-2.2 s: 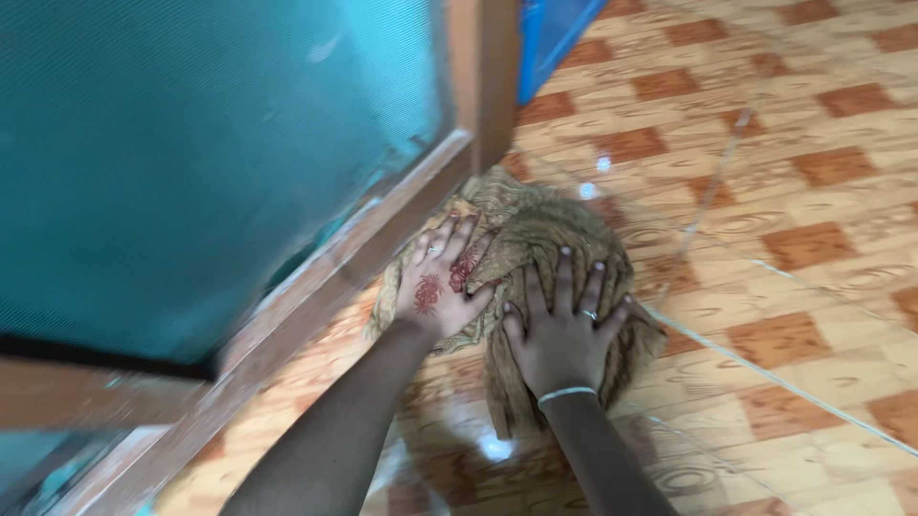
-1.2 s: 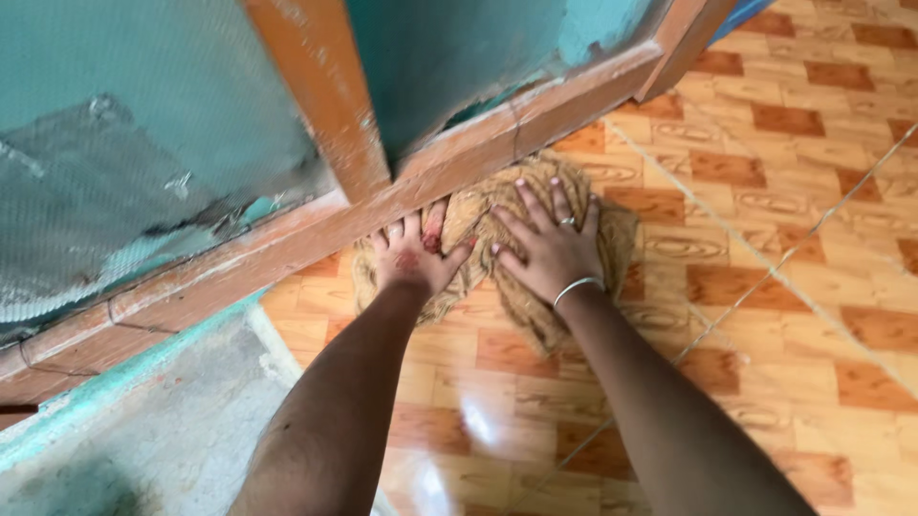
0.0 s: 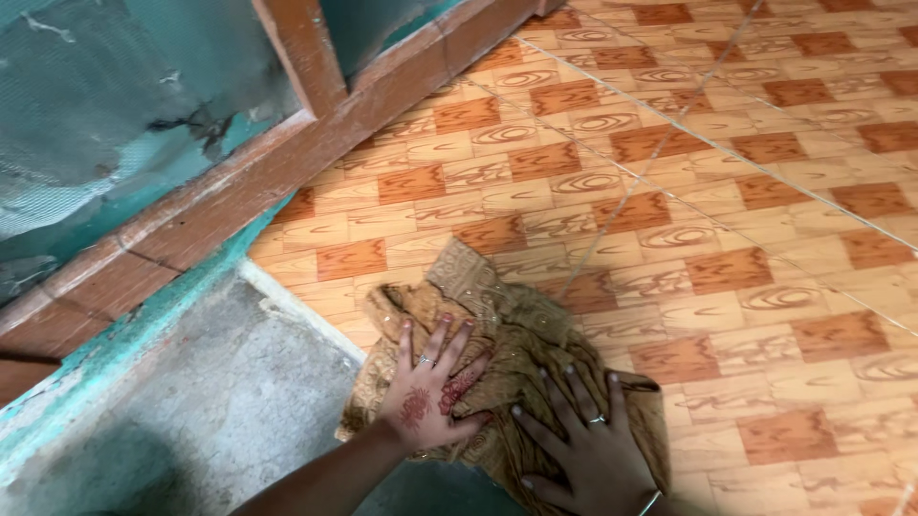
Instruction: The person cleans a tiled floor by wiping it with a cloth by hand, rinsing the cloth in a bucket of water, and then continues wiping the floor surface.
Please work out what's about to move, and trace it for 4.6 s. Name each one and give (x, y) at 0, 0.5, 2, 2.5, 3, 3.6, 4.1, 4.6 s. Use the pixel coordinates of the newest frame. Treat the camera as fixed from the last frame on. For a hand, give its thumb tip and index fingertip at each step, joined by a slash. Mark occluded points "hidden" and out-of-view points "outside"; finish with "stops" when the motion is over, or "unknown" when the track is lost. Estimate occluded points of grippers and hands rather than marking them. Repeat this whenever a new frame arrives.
brown patterned cloth: (502, 373) (367, 266) (763, 274) (738, 335) (640, 190) (424, 236) (481, 326) (631, 231)
left hand: (482, 428)/(487, 356) (334, 266)/(315, 218) (750, 297)/(747, 231) (699, 352)/(715, 283) (621, 211)/(618, 148) (404, 240)/(378, 192) (468, 328)/(444, 281) (623, 237)/(599, 186)
right hand: (520, 477)/(514, 404) (362, 319)/(360, 260) (776, 316)/(795, 273) (711, 397)/(765, 351) (633, 247)/(669, 197) (429, 280)/(439, 225) (503, 378)/(516, 322) (659, 269)/(670, 218)

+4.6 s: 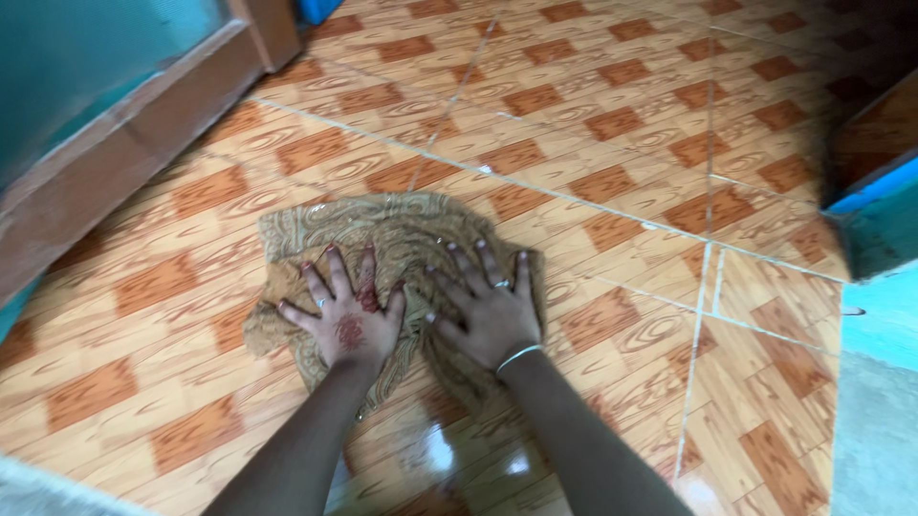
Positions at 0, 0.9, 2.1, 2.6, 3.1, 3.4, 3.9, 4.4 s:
brown patterned cloth: (402, 287) (681, 346) (315, 475) outside (623, 439) (546, 357) (339, 406) (302, 413)
left hand: (401, 291)/(366, 247) (680, 374)/(667, 310) (308, 494)/(292, 430) outside/(437, 483) (613, 480)/(621, 401) (538, 389)/(532, 317) (327, 440)/(277, 381) (286, 440)/(231, 382)
right hand: (430, 321)/(430, 265) (708, 390)/(728, 336) outside/(349, 475) outside (638, 490)/(672, 449) (564, 392)/(590, 348) (356, 456)/(369, 387) (317, 470)/(314, 401)

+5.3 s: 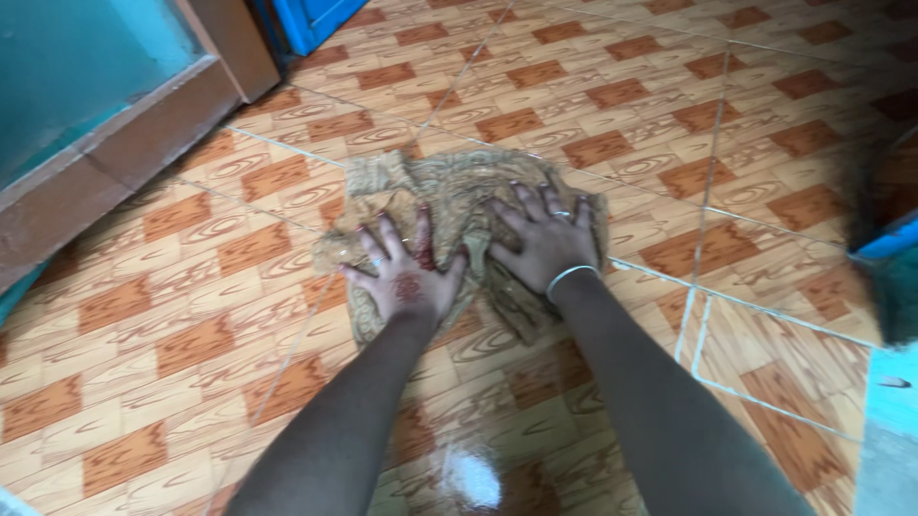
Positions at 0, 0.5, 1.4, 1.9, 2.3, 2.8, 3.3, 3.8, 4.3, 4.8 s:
brown patterned cloth: (466, 236) (608, 302) (344, 456) outside (102, 514) outside (321, 426) (377, 515) (391, 487) (208, 446)
left hand: (466, 255)/(421, 204) (605, 334)/(575, 269) (233, 495)/(235, 408) (208, 494)/(182, 334) outside outside (138, 254)/(148, 238) (267, 460)/(279, 402) (351, 497)/(345, 440) (169, 475)/(141, 432)
right hand: (489, 249)/(495, 201) (631, 334)/(652, 283) (470, 484)/(550, 453) (343, 387)/(325, 366) (100, 420)/(105, 281) (297, 394)/(333, 309) (493, 205)/(453, 170) (442, 446)/(451, 398) outside/(361, 473) outside/(145, 456)

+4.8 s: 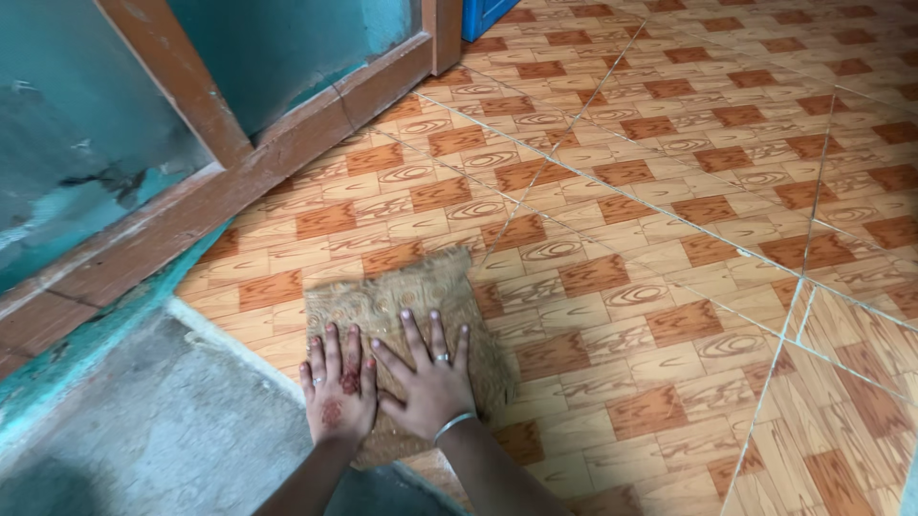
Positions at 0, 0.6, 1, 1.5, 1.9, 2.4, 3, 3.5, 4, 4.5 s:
brown patterned cloth: (409, 344) (565, 327) (590, 377) (587, 377) (590, 385) (611, 380) (662, 349) (666, 342) (675, 295) (542, 222)
left hand: (370, 363)/(352, 326) (535, 338)/(524, 297) (539, 292)/(497, 286) (522, 279)/(519, 299) (547, 346)/(521, 345) (544, 307)/(547, 298) (576, 236)/(579, 229) (513, 300)/(488, 255) (463, 296)/(435, 224) (459, 297)/(411, 215)
right hand: (379, 396)/(376, 339) (540, 369)/(559, 315) (654, 299)/(689, 301) (667, 304)/(667, 299) (669, 353)/(658, 356) (709, 310)/(710, 300) (816, 282)/(799, 281) (650, 337)/(704, 321) (610, 289)/(658, 259) (493, 240)/(516, 198)

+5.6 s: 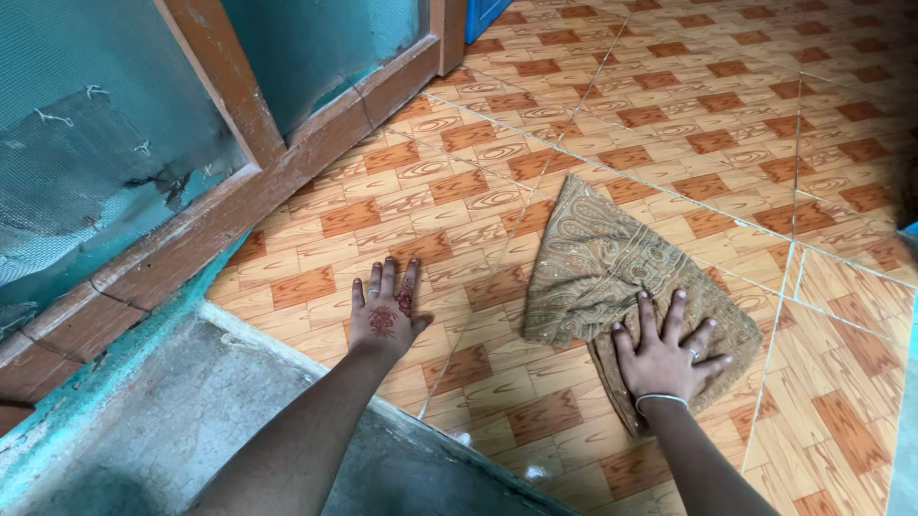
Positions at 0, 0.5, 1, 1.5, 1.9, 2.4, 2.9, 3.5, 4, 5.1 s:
brown patterned cloth: (631, 294) (509, 232) (315, 299) (379, 385) (255, 328) (236, 331) (262, 350) outside outside hidden
left hand: (434, 317)/(413, 256) (338, 281)/(326, 252) (267, 304)/(257, 276) (264, 381)/(243, 356) (189, 426)/(157, 396) (186, 493)/(150, 465) outside outside unknown
right hand: (612, 327)/(646, 291) (465, 263)/(494, 213) (289, 364)/(285, 307) (391, 447)/(354, 407) (248, 369)/(226, 337) (219, 364)/(203, 329) (264, 400)/(235, 360) outside outside outside

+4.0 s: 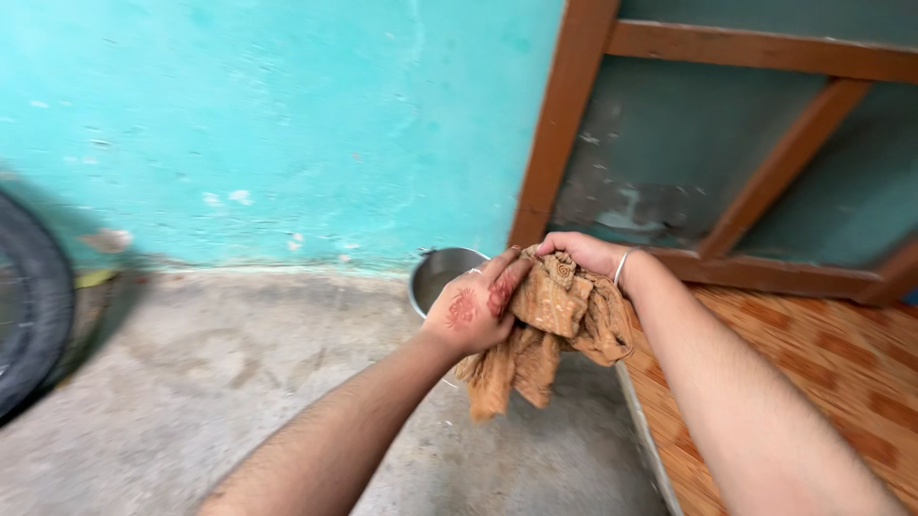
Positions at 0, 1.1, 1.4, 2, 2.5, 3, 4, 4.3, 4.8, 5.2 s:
brown patterned cloth: (545, 327) (411, 353) (402, 376) (390, 359) (391, 334) (388, 357) (364, 363) (358, 331) (365, 323) (375, 327)
left hand: (513, 308)/(525, 261) (406, 195)/(395, 214) (327, 311)/(299, 295) (343, 358)/(329, 377) (364, 338)/(374, 349) (306, 308)/(312, 317) (341, 297)/(347, 313) (312, 279)/(334, 305) (322, 296)/(339, 320) (295, 291)/(337, 327)
right hand: (537, 246)/(531, 276) (430, 359)/(449, 317) (427, 353)/(419, 348) (384, 251)/(377, 249) (395, 238)/(380, 213) (448, 279)/(447, 286) (381, 261)/(375, 259) (383, 234)/(386, 231) (399, 251)/(386, 214) (408, 251)/(391, 215)

